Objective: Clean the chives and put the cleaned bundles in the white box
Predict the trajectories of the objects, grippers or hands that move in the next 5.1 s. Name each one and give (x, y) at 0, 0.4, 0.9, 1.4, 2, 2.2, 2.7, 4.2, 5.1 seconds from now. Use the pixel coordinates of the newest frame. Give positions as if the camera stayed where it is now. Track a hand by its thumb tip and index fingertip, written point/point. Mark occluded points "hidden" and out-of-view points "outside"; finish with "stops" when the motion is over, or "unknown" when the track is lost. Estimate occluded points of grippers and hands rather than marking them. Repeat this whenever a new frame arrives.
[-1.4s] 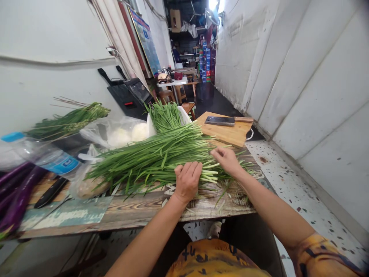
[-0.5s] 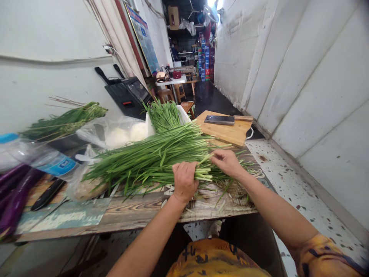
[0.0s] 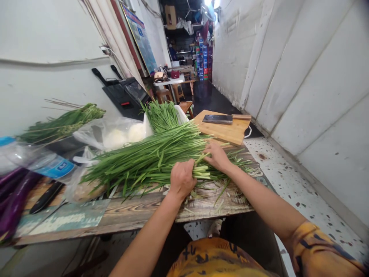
bunch of green chives: (160, 175) (158, 169) (160, 164) (153, 165) (152, 166) (153, 164) (153, 165) (152, 165) (154, 167)
left hand: (192, 170)/(195, 163) (199, 164)/(196, 153) (193, 157)/(197, 158) (188, 151)/(188, 154) (189, 149)/(188, 148) (188, 149)/(186, 149) (192, 154)/(192, 153) (189, 152)/(187, 159) (192, 155)/(194, 155)
right hand: (202, 156)/(202, 154) (204, 154)/(202, 157) (214, 143)/(219, 151) (211, 150)/(213, 155) (205, 162)/(207, 160) (202, 174)/(206, 171) (204, 163)/(204, 165) (209, 142)/(213, 152) (201, 154)/(200, 152)

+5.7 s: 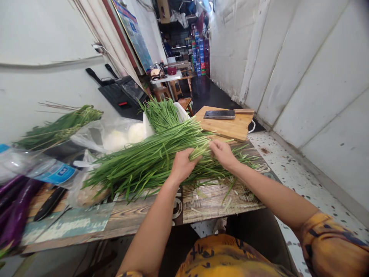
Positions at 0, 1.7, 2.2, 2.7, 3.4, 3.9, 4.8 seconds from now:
bunch of green chives: (160, 168) hidden (152, 173) stops
right hand: (210, 140)/(213, 149) (210, 150)/(209, 147) (214, 140)/(211, 135) (211, 142)/(209, 138) (210, 144)/(214, 141) (206, 148)/(207, 152) (207, 150)/(208, 154)

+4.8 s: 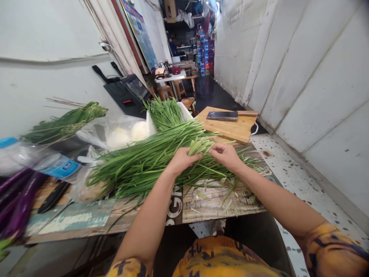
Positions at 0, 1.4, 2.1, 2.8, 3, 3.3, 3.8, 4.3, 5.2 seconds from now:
right hand: (209, 151)/(210, 155) (232, 136)/(225, 134) (229, 137)/(226, 141) (232, 146)/(232, 144) (223, 154)/(223, 154) (217, 155)/(217, 159) (223, 147)/(221, 150) (222, 147)/(221, 145) (209, 152)/(209, 154)

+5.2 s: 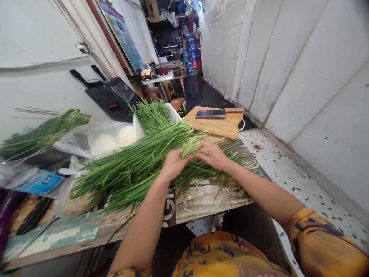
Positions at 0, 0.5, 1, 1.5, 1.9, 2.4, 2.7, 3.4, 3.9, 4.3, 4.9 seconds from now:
bunch of green chives: (146, 178) (147, 178) (147, 179) (147, 178) (142, 179) (143, 180) (138, 181) (143, 182) (146, 179) stops
left hand: (194, 156)/(193, 152) (192, 154)/(192, 150) (193, 156)/(191, 160) (194, 156)/(193, 157) (186, 150)/(182, 157) (184, 149)/(183, 154) (170, 142)/(171, 146) (191, 157)/(191, 155) (191, 156)/(191, 152) (192, 158)/(193, 154) (192, 160)/(192, 157)

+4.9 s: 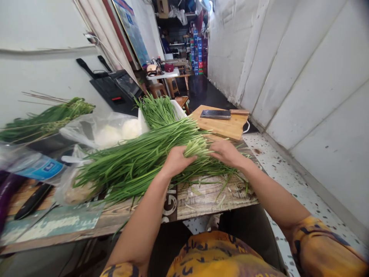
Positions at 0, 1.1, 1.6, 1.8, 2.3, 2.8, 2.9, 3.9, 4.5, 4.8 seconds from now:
bunch of green chives: (149, 174) (150, 174) (145, 174) (143, 174) (146, 174) (148, 174) (148, 173) (148, 174) (147, 173) (138, 173)
left hand: (196, 157)/(196, 155) (198, 157)/(199, 152) (193, 150)/(190, 152) (190, 147)/(187, 144) (193, 154)/(193, 154) (195, 154)/(194, 157) (195, 154)/(194, 158) (195, 155)/(194, 159) (196, 152)/(194, 152) (183, 145)/(182, 147)
right hand: (207, 156)/(206, 154) (208, 144)/(211, 157) (198, 149)/(198, 149) (202, 145)/(203, 151) (206, 144)/(206, 149) (196, 154)/(197, 152) (199, 151)/(202, 140) (214, 142)/(213, 144) (202, 155)/(200, 150) (211, 141)/(211, 147)

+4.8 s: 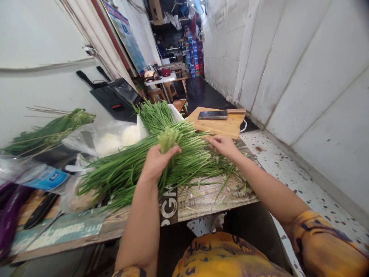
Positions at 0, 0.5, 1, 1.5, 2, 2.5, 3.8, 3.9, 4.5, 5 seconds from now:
bunch of green chives: (136, 178) (139, 160) (147, 167) (152, 169) (152, 169) (152, 170) (149, 170) (144, 170) (149, 170) (150, 170)
left hand: (179, 148)/(178, 150) (131, 124)/(128, 128) (194, 150)/(194, 147) (199, 155)/(199, 154) (198, 153)/(197, 152) (199, 153)/(197, 151) (194, 151)/(193, 148) (186, 147)/(186, 148) (194, 155)/(195, 150) (194, 155)/(194, 154)
right hand: (207, 142)/(208, 148) (205, 150)/(205, 148) (207, 145)/(208, 149) (205, 143)/(208, 152) (199, 154)/(202, 156) (204, 148)/(203, 153) (205, 142)/(207, 150) (203, 148)/(205, 152) (200, 155)/(198, 155) (210, 147)/(205, 145)

